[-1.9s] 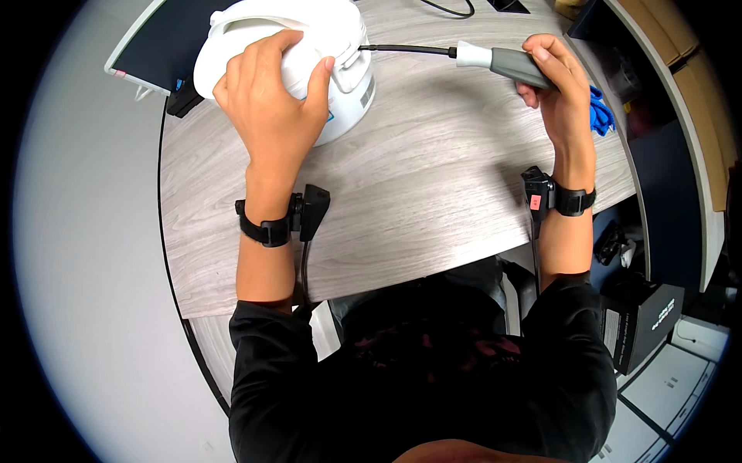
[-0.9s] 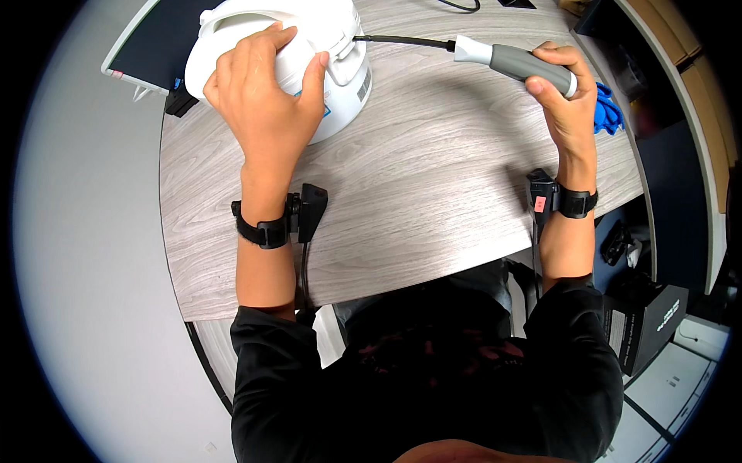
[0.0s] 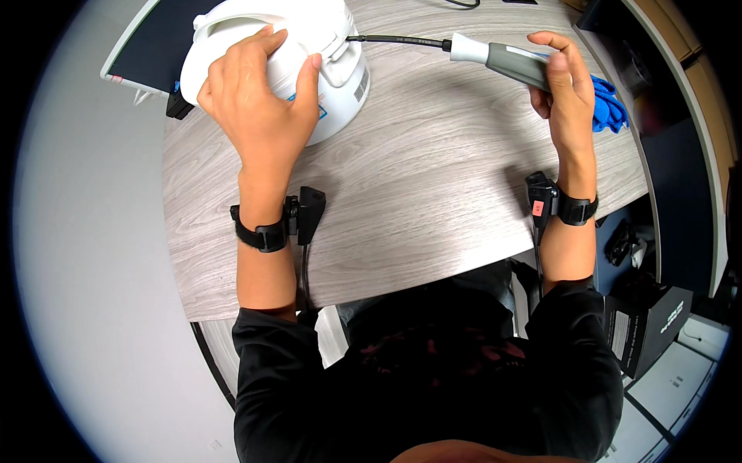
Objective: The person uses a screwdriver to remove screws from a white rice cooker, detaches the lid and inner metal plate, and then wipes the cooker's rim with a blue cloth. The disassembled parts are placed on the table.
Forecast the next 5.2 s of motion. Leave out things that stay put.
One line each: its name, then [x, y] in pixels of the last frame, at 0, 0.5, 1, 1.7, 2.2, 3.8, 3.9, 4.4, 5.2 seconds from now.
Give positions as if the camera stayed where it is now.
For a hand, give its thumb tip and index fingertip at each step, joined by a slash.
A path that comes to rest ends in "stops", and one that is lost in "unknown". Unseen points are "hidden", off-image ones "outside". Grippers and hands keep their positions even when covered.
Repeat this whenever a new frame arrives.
right hand: [541, 53]/[526, 41] [531, 53]/[520, 39] [534, 53]/[521, 37] [531, 55]/[530, 27] [535, 63]/[527, 34] [532, 53]/[523, 34] [536, 51]/[523, 36] [527, 52]/[520, 33] [522, 48]/[515, 40]

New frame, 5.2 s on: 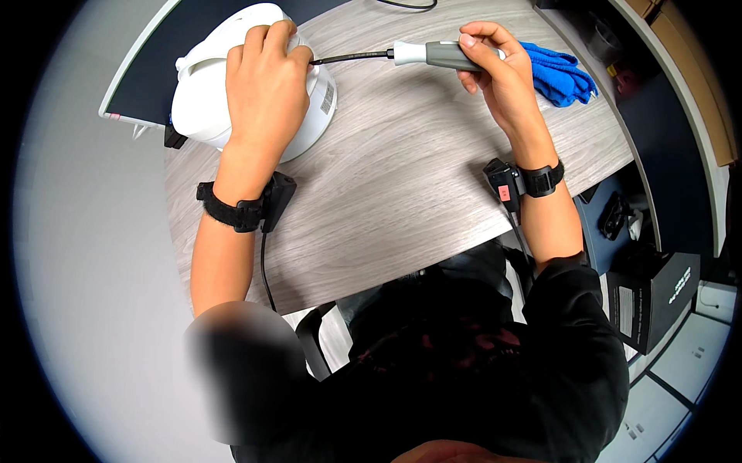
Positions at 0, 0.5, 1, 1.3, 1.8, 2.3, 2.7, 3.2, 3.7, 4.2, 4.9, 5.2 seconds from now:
gray and white screwdriver: [417, 53] [430, 54] [446, 36] [498, 24] [518, 58] [505, 28] [539, 64] [533, 50] [409, 67] [437, 70] [450, 59] [446, 54]
white rice cooker body: [311, 111] [311, 111] [311, 111] [311, 111] [311, 111] [311, 111] [311, 111] [311, 111] [311, 111] [293, 94] [319, 99] [321, 100]
white rice cooker lid: [232, 69] [232, 69] [232, 69] [232, 69] [232, 69] [232, 69] [232, 69] [232, 69] [232, 69] [234, 68] [281, 43] [283, 55]
left hand: [299, 66]/[301, 58] [304, 62]/[302, 60] [347, 88]/[345, 85] [400, 104]/[395, 105] [476, 104]/[476, 104] [500, 101]/[499, 98] [531, 106]/[528, 101] [514, 114]/[519, 88] [300, 89]/[270, 53] [302, 104]/[254, 74] [278, 90]/[265, 77] [258, 109]/[252, 103]
right hand: [461, 38]/[457, 31] [472, 35]/[471, 33] [494, 27]/[486, 27] [513, 25]/[485, 17] [515, 68]/[516, 66] [500, 34]/[498, 38] [537, 71]/[531, 67] [533, 58]/[522, 50] [406, 78]/[404, 75] [433, 79]/[446, 77] [441, 55]/[451, 45] [369, 92]/[360, 75]

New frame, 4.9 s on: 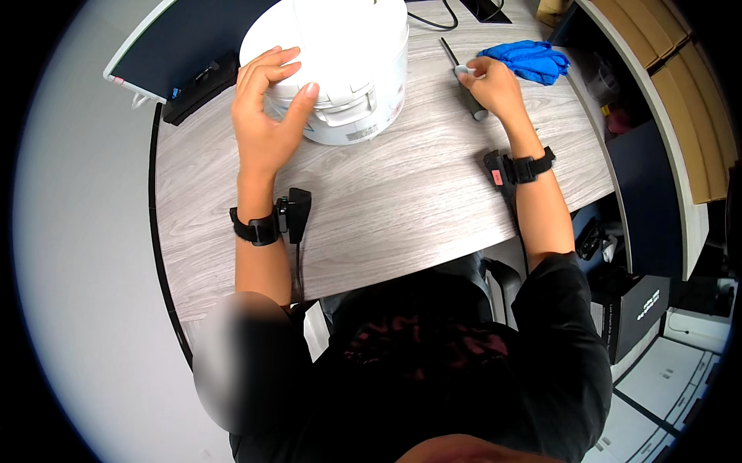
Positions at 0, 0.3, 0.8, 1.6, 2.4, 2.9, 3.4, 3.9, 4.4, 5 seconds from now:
white rice cooker body: [342, 98] [341, 100] [341, 100] [341, 100] [341, 100] [341, 100] [341, 100] [341, 100] [341, 100] [361, 94]
small white plastic hinge cover: [345, 109] [345, 109] [350, 109] [349, 111] [350, 124] [354, 134] [385, 136] [521, 98] [514, 88] [522, 95]
left hand: [312, 85]/[302, 68] [287, 100]/[282, 92] [323, 123]/[315, 104] [319, 116]/[314, 109] [320, 133]/[321, 121] [323, 146]/[325, 134] [348, 152]/[348, 138] [478, 153]/[475, 123] [466, 157]/[465, 130] [372, 85]/[351, 49]
right hand: [458, 74]/[467, 65] [398, 102]/[391, 83] [381, 101]/[380, 89] [378, 102]/[380, 92] [381, 115]/[381, 103] [384, 122]/[383, 112] [410, 130]/[404, 110] [525, 113]/[527, 107] [513, 102]/[514, 95] [423, 60]/[420, 27]

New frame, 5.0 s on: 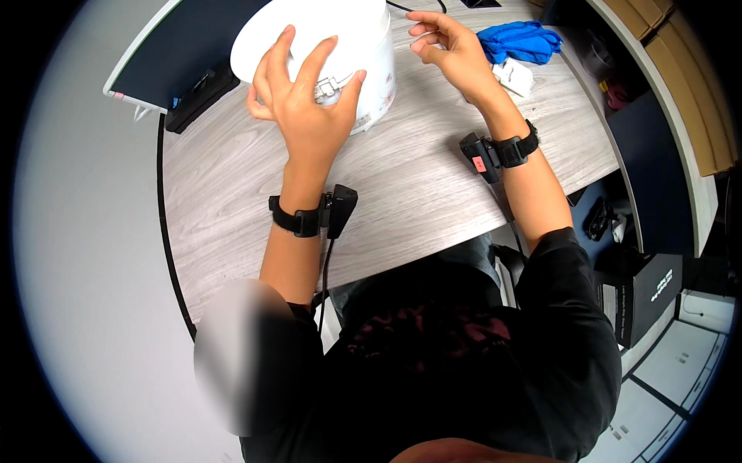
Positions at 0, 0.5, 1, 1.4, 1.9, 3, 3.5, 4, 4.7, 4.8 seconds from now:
white rice cooker body: [354, 87] [335, 115] [326, 121] stops
white rice cooker lid: [308, 38] [311, 51] [302, 59] stops
left hand: [361, 76]/[337, 43] [291, 114]/[272, 93] [261, 123]/[235, 89] [265, 124]/[226, 85] [266, 127]/[226, 76] [257, 124]/[218, 81] [254, 119]/[220, 78] [253, 118]/[215, 83] [266, 118]/[218, 83] [265, 119]/[219, 83]
right hand: [411, 49]/[405, 18] [414, 32]/outside [387, 52]/outside [381, 60]/outside [388, 57]/outside [392, 64]/outside [389, 60]/outside [390, 62]/outside stops

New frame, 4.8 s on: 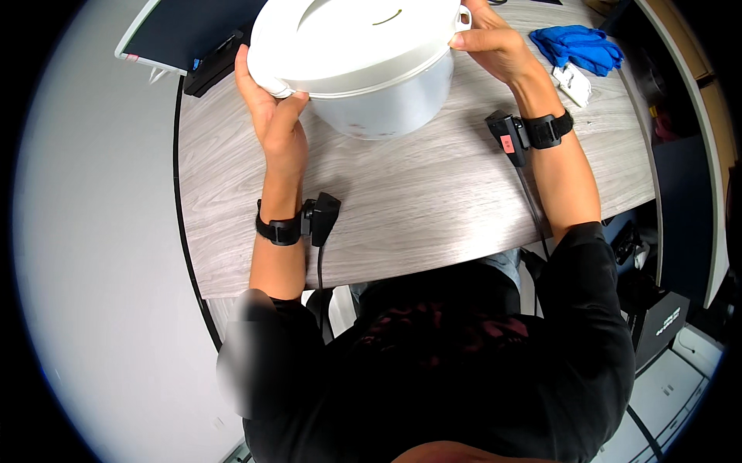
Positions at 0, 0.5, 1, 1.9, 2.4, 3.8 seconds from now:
white rice cooker body: [377, 104] [375, 103] [378, 105] [383, 99] [384, 98] [392, 56]
white rice cooker lid: [354, 31] [352, 30] [354, 29] [361, 24] [363, 19] [165, 106]
left hand: [302, 93]/[247, 46] [300, 90]/[246, 40] [315, 91]/[246, 36] [328, 79]/[254, 28] [329, 74]/[253, 22] [132, 181]/[141, 147]
right hand: [465, 48]/outside [459, 47]/outside [458, 52]/outside [461, 15]/outside [469, 12]/outside [225, 88]/[195, 44]

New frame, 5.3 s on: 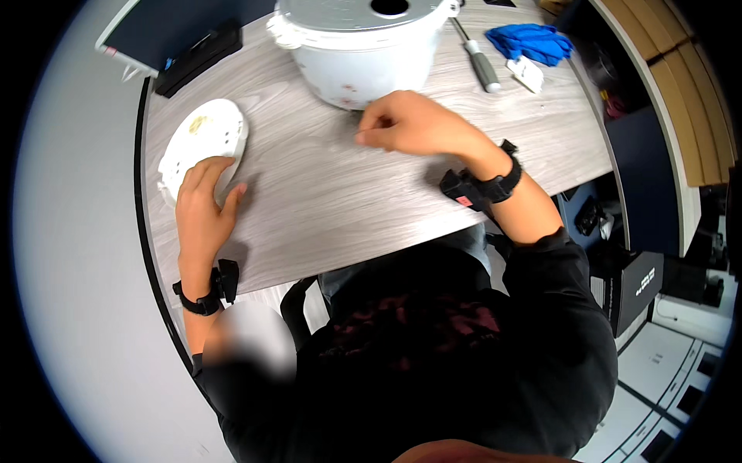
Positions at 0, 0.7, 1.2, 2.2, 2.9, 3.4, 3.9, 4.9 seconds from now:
gray and white screwdriver: [475, 53] [478, 51] [516, 102] outside outside outside outside outside
left hand: [239, 186]/[231, 162] [401, 147]/[404, 121] [437, 137]/[439, 121] [365, 51]/[352, 32] [373, 64]/[360, 46] [374, 72]/[368, 44] [366, 84]/[360, 48] [364, 28]/[342, 33]
right hand: [365, 136]/[371, 134] [473, 74]/[488, 55] [491, 54]/[490, 53] outside outside outside outside outside

